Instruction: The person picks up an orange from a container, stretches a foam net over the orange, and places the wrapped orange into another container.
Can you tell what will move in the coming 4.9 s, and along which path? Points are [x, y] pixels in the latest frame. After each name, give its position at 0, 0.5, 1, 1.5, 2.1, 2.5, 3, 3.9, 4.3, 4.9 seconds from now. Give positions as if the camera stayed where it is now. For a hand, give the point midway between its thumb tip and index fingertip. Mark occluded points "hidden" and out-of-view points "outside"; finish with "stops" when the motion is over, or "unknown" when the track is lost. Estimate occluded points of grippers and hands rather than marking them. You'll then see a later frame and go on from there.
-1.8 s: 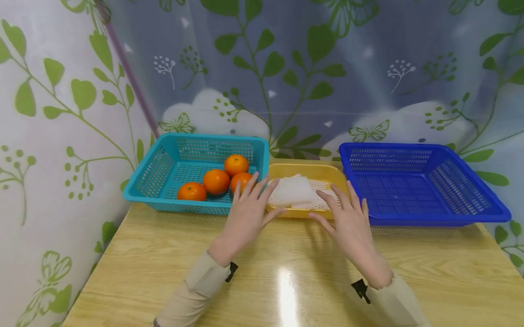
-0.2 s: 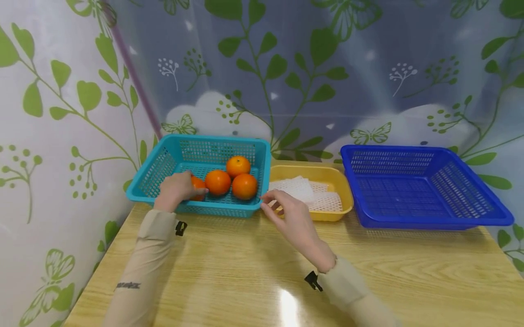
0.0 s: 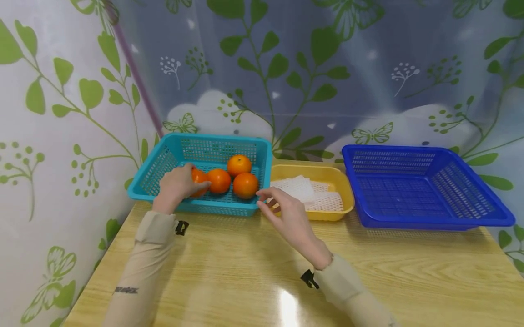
orange: [197, 181] [224, 170] [267, 175] [288, 184] [301, 228] [298, 240] [298, 244] stops
white foam net: [292, 189] [292, 189] [292, 189] [292, 189] [292, 189] [292, 189] [292, 189] [292, 192] [290, 191] [303, 176]
left hand: [205, 175] [231, 164] [271, 171] [285, 185] [300, 224] [297, 237] [300, 240] [299, 239] [299, 241] [298, 235]
right hand: [257, 197] [256, 187] [273, 174] [288, 179] [300, 225] [296, 236] [299, 240] [311, 186] [307, 188] [323, 177]

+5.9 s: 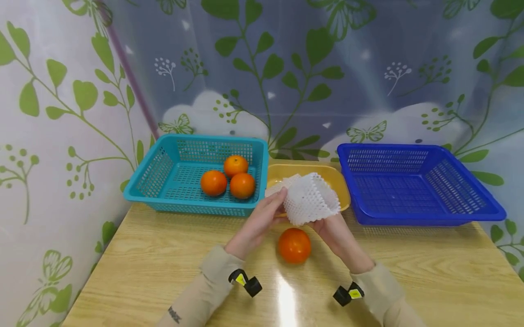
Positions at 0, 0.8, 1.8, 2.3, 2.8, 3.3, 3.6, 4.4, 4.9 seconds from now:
orange: [294, 246] [294, 246] [294, 246] [294, 245] [292, 237] [297, 225] [294, 227] [296, 215] [292, 218]
white foam net: [309, 199] [306, 213] [294, 243] [293, 242] [292, 237] [295, 225] [294, 229] [295, 219] [291, 218]
left hand: [288, 190] [295, 201] [282, 223] [278, 224] [277, 215] [281, 204] stops

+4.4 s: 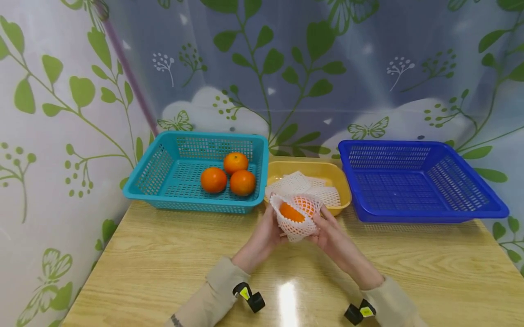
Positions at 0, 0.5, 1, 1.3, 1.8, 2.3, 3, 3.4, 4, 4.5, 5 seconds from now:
orange: [296, 213] [293, 216] [287, 214] [285, 211] [286, 211] [287, 212] [298, 221] [302, 218] [302, 219] [366, 166] [376, 182]
white foam net: [296, 217] [292, 216] [289, 216] [286, 214] [289, 214] [289, 214] [299, 222] [303, 221] [301, 221] [366, 167] [374, 182]
left hand: [285, 198] [282, 198] [282, 191] [278, 190] [278, 194] [280, 190] [284, 194] [293, 196] [285, 196] [278, 183] [253, 173]
right hand: [308, 205] [306, 210] [307, 212] [303, 212] [300, 213] [302, 214] [295, 215] [300, 214] [300, 213] [359, 164] [371, 181]

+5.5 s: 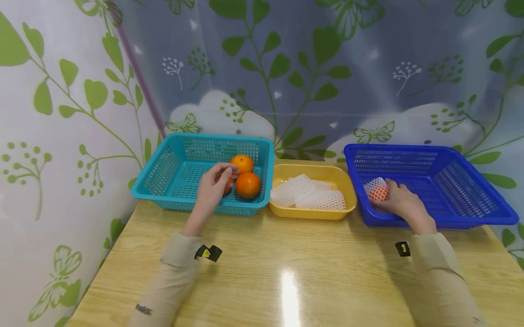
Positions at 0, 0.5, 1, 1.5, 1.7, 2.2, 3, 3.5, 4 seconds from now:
orange: [226, 184] [226, 184] [222, 182] [226, 163] [242, 158] [297, 195] [305, 229] [300, 238] [299, 240]
left hand: [237, 167] [224, 166] [229, 178] [231, 158] [245, 153] [295, 184] [302, 223] [300, 233] [300, 233]
right hand: [374, 189] [368, 181] [358, 182] [331, 188] [316, 190] [298, 196] [305, 225] [300, 235] [307, 214]

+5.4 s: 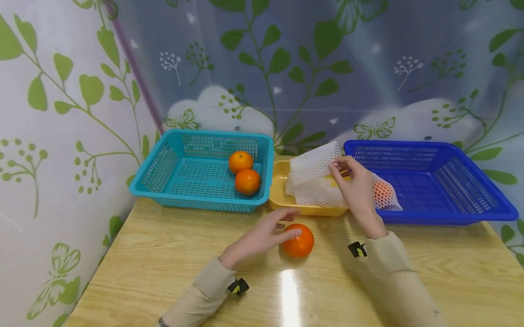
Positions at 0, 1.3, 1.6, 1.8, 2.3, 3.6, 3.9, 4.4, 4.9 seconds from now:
orange: [298, 241] [298, 241] [298, 241] [298, 241] [298, 241] [292, 234] [291, 236] [297, 225] [295, 225]
white foam net: [315, 164] [320, 197] [313, 208] [309, 215] [312, 214] [291, 235] [291, 236] [296, 224] [295, 226]
left hand: [299, 218] [298, 189] [308, 200] [305, 203] [301, 200] [277, 214] [276, 217] [280, 206] [284, 204]
right hand: [328, 164] [327, 191] [311, 204] [310, 205] unknown

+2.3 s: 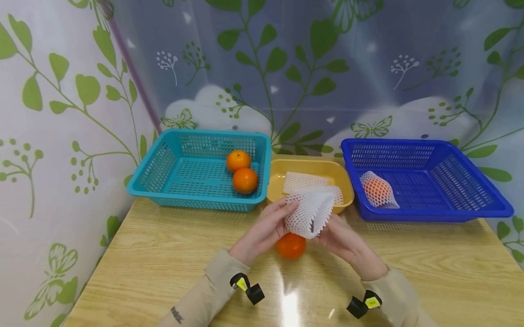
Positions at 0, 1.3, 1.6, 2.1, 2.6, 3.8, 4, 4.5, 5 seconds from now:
orange: [291, 243] [290, 233] [288, 234] [294, 223] [292, 224] [298, 212] [306, 210] [305, 213] [306, 209]
white foam net: [309, 213] [289, 234] [288, 234] [293, 222] [292, 225] [298, 214] [306, 213] stops
left hand: [298, 198] [275, 213] [274, 216] [277, 204] [282, 202] [286, 201] [285, 197] [292, 193] [288, 193]

